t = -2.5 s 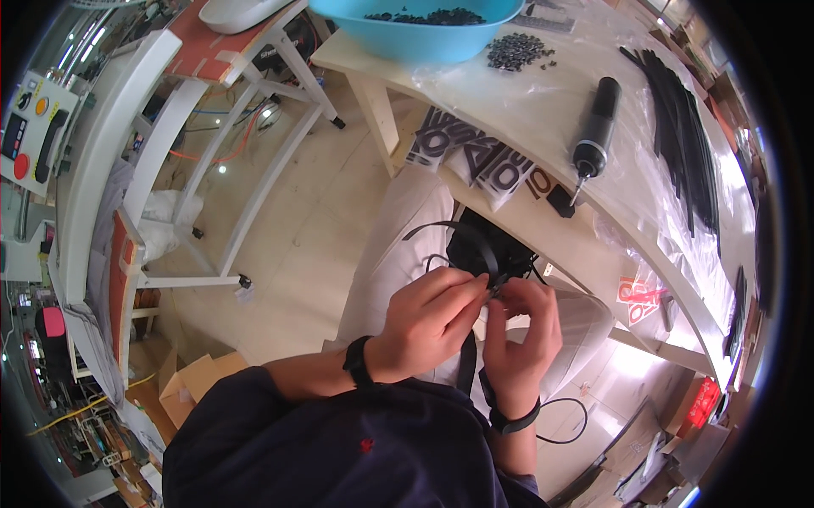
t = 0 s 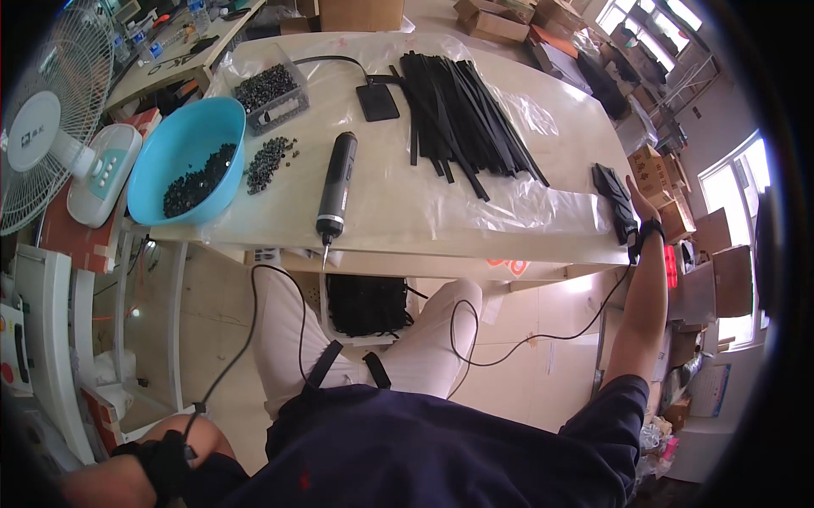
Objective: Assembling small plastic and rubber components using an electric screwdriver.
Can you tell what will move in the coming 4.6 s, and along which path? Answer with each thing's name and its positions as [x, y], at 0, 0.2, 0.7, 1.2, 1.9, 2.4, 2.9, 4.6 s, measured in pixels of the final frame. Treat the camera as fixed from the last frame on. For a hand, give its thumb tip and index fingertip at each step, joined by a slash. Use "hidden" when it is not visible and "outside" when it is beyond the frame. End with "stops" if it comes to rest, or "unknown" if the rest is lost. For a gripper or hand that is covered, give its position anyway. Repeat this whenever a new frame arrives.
large stack of black tags: [610, 188] [602, 177] [597, 173] [599, 171] [486, 122] [438, 154] stops
small stack of black tags: [623, 222] [623, 222] [623, 222] [623, 222] [623, 222] [623, 222] [616, 223] [423, 183]
black rectangular tag: hidden hidden hidden hidden [606, 177] [606, 177] [606, 177] [583, 180]
right hand: [623, 183]/[624, 186] [599, 170]/[606, 186] [596, 185]/[609, 168] [609, 187]/[613, 175] [510, 142]/[505, 105] [607, 172]/[619, 165] [611, 216]/[620, 229] [583, 166]/[592, 171]

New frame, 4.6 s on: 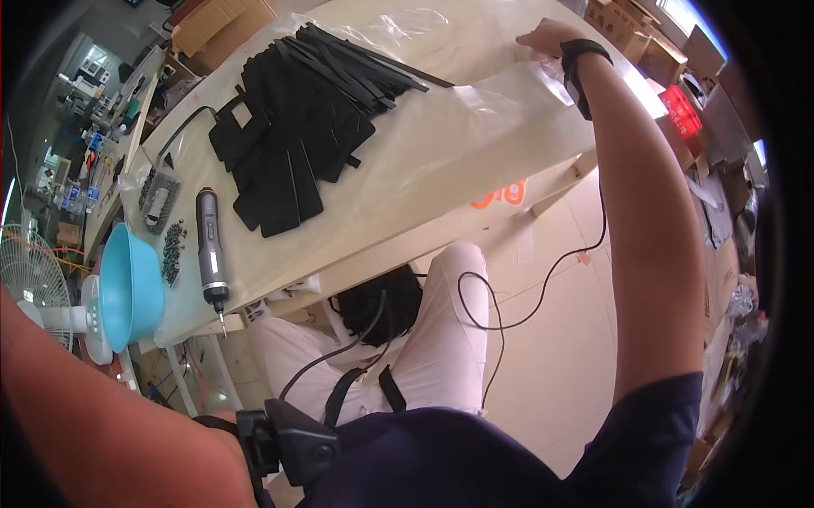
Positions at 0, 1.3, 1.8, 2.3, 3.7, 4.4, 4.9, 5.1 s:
black rectangular tag: [525, 48] hidden [537, 37] [585, 123] [234, 383] [298, 416] [302, 448] [296, 448]
black rubber strap: hidden hidden hidden hidden [387, 71] [362, 280] [353, 333] [338, 340]

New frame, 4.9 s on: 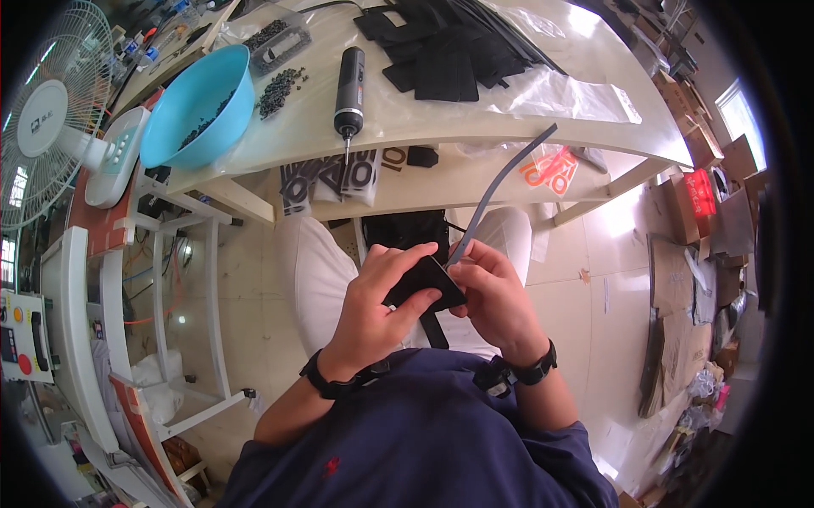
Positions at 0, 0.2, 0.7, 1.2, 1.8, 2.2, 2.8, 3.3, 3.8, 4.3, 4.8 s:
black rectangular tag: [426, 286] [411, 291] [396, 291] [384, 310] [385, 321] [386, 328] [386, 319] [344, 281] [315, 282] [336, 281] [361, 292]
black rubber strap: [490, 190] [474, 193] [444, 266] [430, 266] [407, 263] [410, 264] [404, 247] [325, 232] [302, 233] [318, 233] [356, 241]
left hand: [435, 294]/[432, 247] [425, 297]/[420, 252] [423, 303]/[413, 260] [411, 310]/[389, 289] [394, 318]/[398, 310] [393, 320]/[397, 310] [388, 303]/[392, 303] [337, 274]/[339, 269] [311, 273]/[315, 266] [327, 274]/[328, 262] [358, 291]/[352, 267]
right hand: [454, 266]/[451, 259] [441, 276]/[433, 268] [433, 285]/[427, 291] [414, 292]/[416, 288] [404, 290]/[411, 289] [404, 292]/[407, 290] [399, 279]/[405, 279] [310, 83]/[314, 80] [311, 75]/[317, 69] [340, 248]/[335, 242] [373, 269]/[367, 262]

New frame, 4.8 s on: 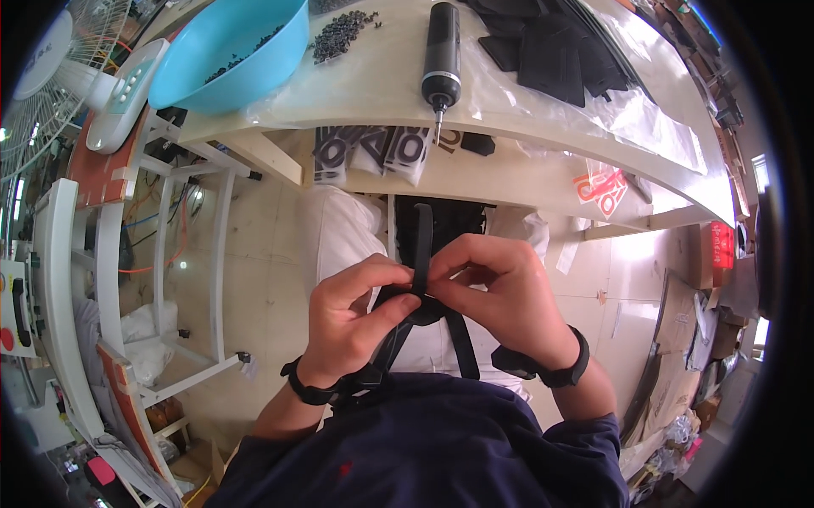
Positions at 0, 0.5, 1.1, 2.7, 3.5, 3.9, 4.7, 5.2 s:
black rectangular tag: [417, 306] [421, 320] [420, 311] [435, 322] [430, 327] stops
black rubber strap: [422, 244] [436, 256] [443, 257] [410, 264] [412, 265] [421, 260] [430, 264] [433, 260]
left hand: [413, 304]/[412, 274] [424, 301]/[420, 274] [414, 311]/[416, 288] [408, 313]/[407, 298] [408, 313]/[408, 293] [415, 308]/[410, 289] [421, 304]/[417, 274] [422, 303]/[419, 270]
right hand: [440, 283]/[435, 273] [447, 282]/[459, 267] [440, 304]/[451, 292] [434, 298]/[450, 286] [435, 304]/[441, 290] [437, 296]/[451, 281] [442, 290]/[449, 273] [439, 289]/[450, 273]

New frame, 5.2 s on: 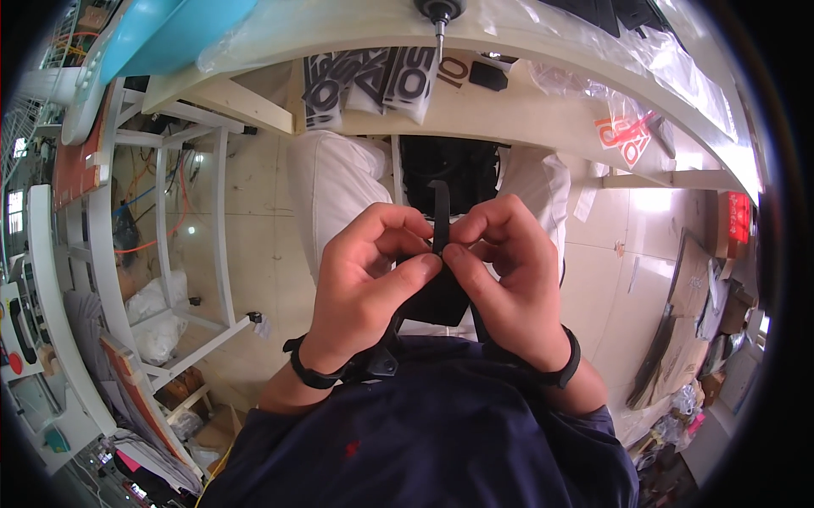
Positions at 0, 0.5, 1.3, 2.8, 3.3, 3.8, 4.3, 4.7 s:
black rectangular tag: [435, 295] [432, 255] [418, 230] [438, 247] [449, 237] [460, 233] [458, 230] [455, 238]
black rubber strap: [441, 213] [422, 181] [373, 179] [407, 176] [403, 178] [409, 182] [406, 175] [415, 178]
left hand: [429, 266]/[425, 225] [403, 241]/[415, 221] [364, 217]/[372, 201] [441, 230]/[445, 192] stops
right hand: [450, 250]/[463, 230] [434, 223]/[448, 204] outside [471, 235]/[467, 218] [470, 231]/[472, 220] [468, 226]/[478, 213] [471, 222]/[471, 212] [477, 226]/[479, 211]

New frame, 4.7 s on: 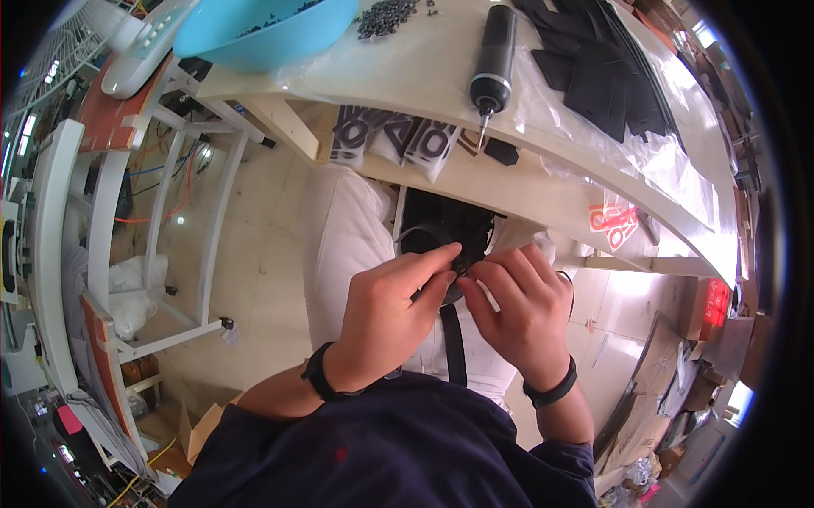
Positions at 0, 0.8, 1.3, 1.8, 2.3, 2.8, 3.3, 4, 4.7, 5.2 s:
black rectangular tag: [445, 290] [427, 310] outside outside outside outside outside hidden hidden hidden
black rubber strap: [426, 231] [470, 235] [491, 57] outside outside outside outside hidden hidden hidden
black rectangular tag: hidden hidden [616, 95] [599, 130] [566, 235] [490, 274] [498, 284] [489, 325] [472, 317] [474, 312]
black rubber strap: hidden hidden hidden hidden hidden [657, 102] [680, 176] [592, 222] [570, 227] [566, 221]
left hand: [443, 275]/[450, 246] [463, 266]/[485, 232] unknown
right hand: [473, 281]/[478, 268] [503, 274]/[518, 290] [580, 196]/[600, 187] [575, 188]/[586, 158] [614, 230]/[621, 205] [674, 137]/[676, 134] [675, 187]/[662, 177] [522, 292]/[516, 279] [477, 328]/[494, 304] [488, 304]/[492, 314]

